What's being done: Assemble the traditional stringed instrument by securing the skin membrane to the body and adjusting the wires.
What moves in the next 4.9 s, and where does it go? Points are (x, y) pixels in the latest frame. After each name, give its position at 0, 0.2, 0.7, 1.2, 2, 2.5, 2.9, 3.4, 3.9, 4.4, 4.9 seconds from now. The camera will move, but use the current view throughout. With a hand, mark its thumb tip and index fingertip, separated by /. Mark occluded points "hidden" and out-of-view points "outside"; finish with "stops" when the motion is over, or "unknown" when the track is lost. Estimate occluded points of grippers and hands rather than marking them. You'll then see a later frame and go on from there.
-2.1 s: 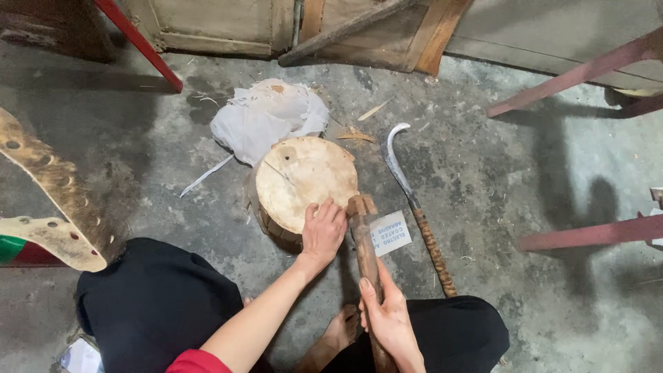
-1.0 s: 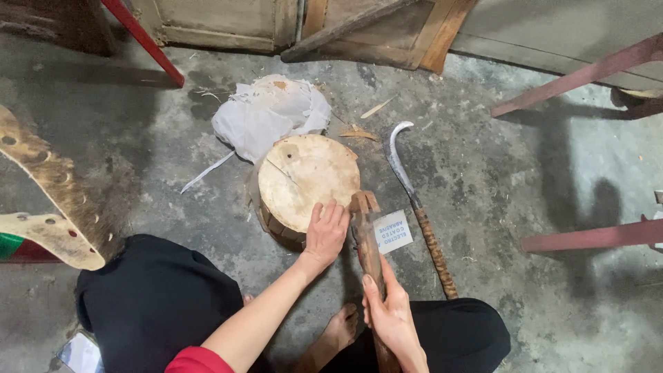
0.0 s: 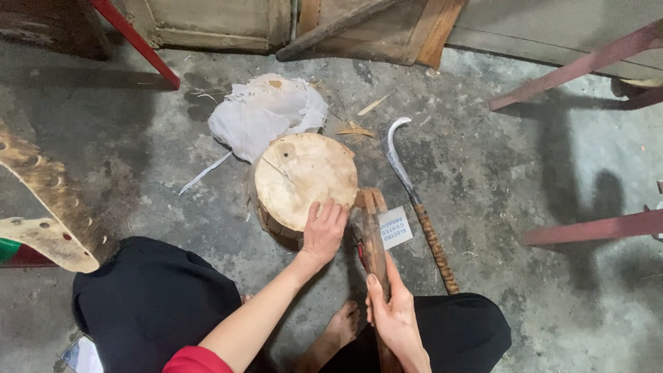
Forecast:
wooden-handled claw hammer: (377, 267) (376, 270) (374, 267) (375, 256) (348, 264) (348, 276) stops
right hand: (371, 276)/(387, 250) (369, 276)/(383, 248) (365, 273)/(377, 245) (372, 235)/(389, 225) (341, 247)/(364, 232) (358, 223)/(362, 212) (348, 209)/(353, 202) (343, 205)/(344, 201) (342, 211)/(344, 205) (342, 221)/(355, 207) (340, 222)/(355, 205)

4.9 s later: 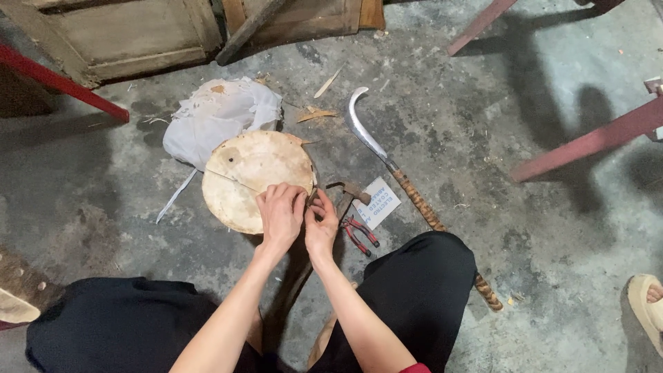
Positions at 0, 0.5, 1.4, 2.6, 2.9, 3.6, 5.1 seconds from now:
left hand: (305, 194)/(305, 197) (306, 194)/(306, 195) (305, 195)/(305, 196) (307, 198)/(307, 196) (307, 198)/(308, 197) (308, 201)/(309, 198) (312, 208)/(312, 203)

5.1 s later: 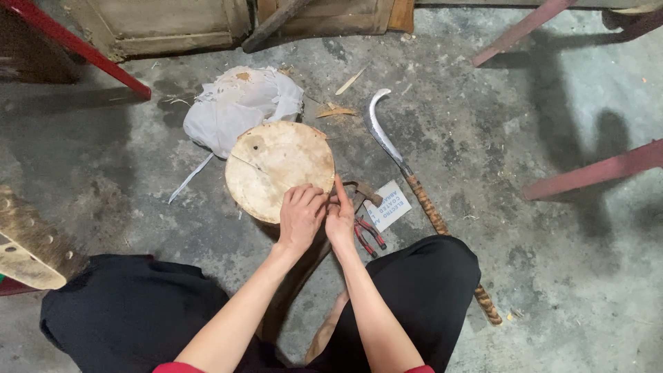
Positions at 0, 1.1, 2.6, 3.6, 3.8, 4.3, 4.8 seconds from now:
wooden-handled claw hammer: (319, 255) (319, 255) (332, 243) (348, 252) (371, 246) (359, 261) (364, 265)
right hand: (334, 207)/(334, 178) (328, 191)/(331, 193) (334, 233)/(334, 232) (358, 217)/(359, 218) (371, 221)/(373, 217) (361, 247)/(363, 251) (364, 252)/(365, 251)

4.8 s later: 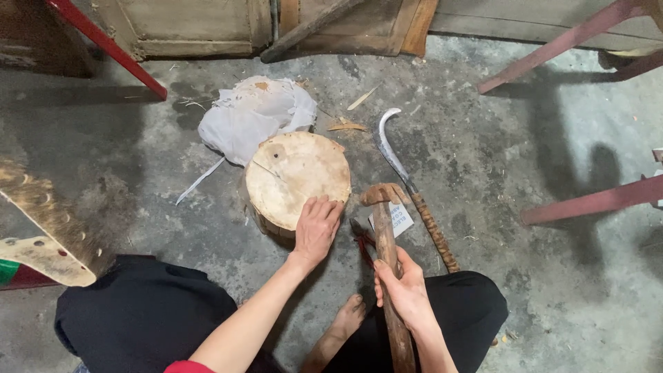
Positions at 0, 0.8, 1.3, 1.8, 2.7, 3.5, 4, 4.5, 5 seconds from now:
wooden-handled claw hammer: (390, 271) (382, 263) (343, 253) (319, 262) stops
left hand: (340, 214)/(342, 204) (340, 213)/(342, 205) (337, 216)/(339, 205) (338, 217)/(340, 207) (338, 216)/(340, 209) (339, 216)/(342, 208) (338, 220)/(343, 212) (257, 175)/(238, 152) (253, 179)/(252, 162)
right hand: (374, 262)/(375, 261) (370, 239)/(368, 239) (349, 222)/(365, 214) (348, 194)/(348, 181) (352, 209)/(350, 198) (345, 215)/(353, 201) (342, 197)/(354, 176) (344, 199)/(353, 178) (344, 201)/(354, 181)

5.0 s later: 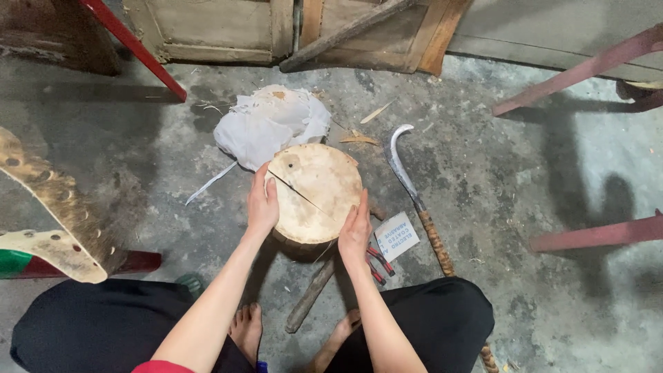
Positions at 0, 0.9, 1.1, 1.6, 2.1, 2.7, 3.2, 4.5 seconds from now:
round wooden instrument body with skin top: (314, 195) (302, 204) (303, 202) (303, 199) (301, 196) (302, 196) stops
left hand: (269, 181)/(269, 165) (338, 163)/(346, 167) (337, 165)/(349, 166) (257, 165)/(248, 153) (257, 186)/(250, 177) (254, 188)/(251, 178) (276, 192)/(252, 178) (275, 192)/(250, 175)
right hand: (356, 209)/(367, 191) (350, 215)/(360, 196) (352, 215)/(360, 197) (355, 186)/(371, 169) (336, 180)/(348, 151) (343, 176)/(344, 161) (344, 178)/(353, 173) (342, 179)/(349, 168)

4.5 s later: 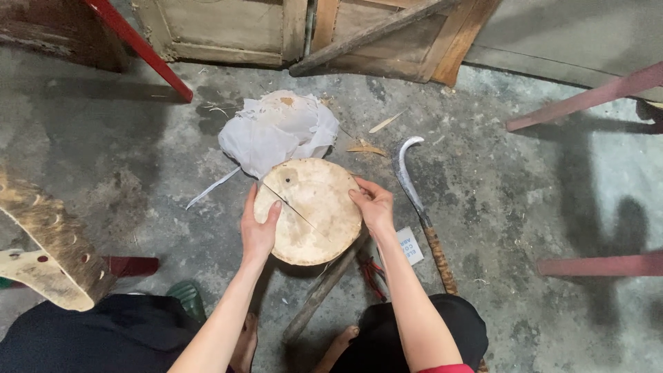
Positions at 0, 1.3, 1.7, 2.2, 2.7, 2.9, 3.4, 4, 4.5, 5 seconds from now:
left hand: (279, 203)/(254, 184) (250, 206)/(258, 189) (249, 207)/(255, 189) (250, 208)/(255, 191) (269, 179)/(252, 156) (343, 180)/(349, 171) (349, 181)/(353, 178) stops

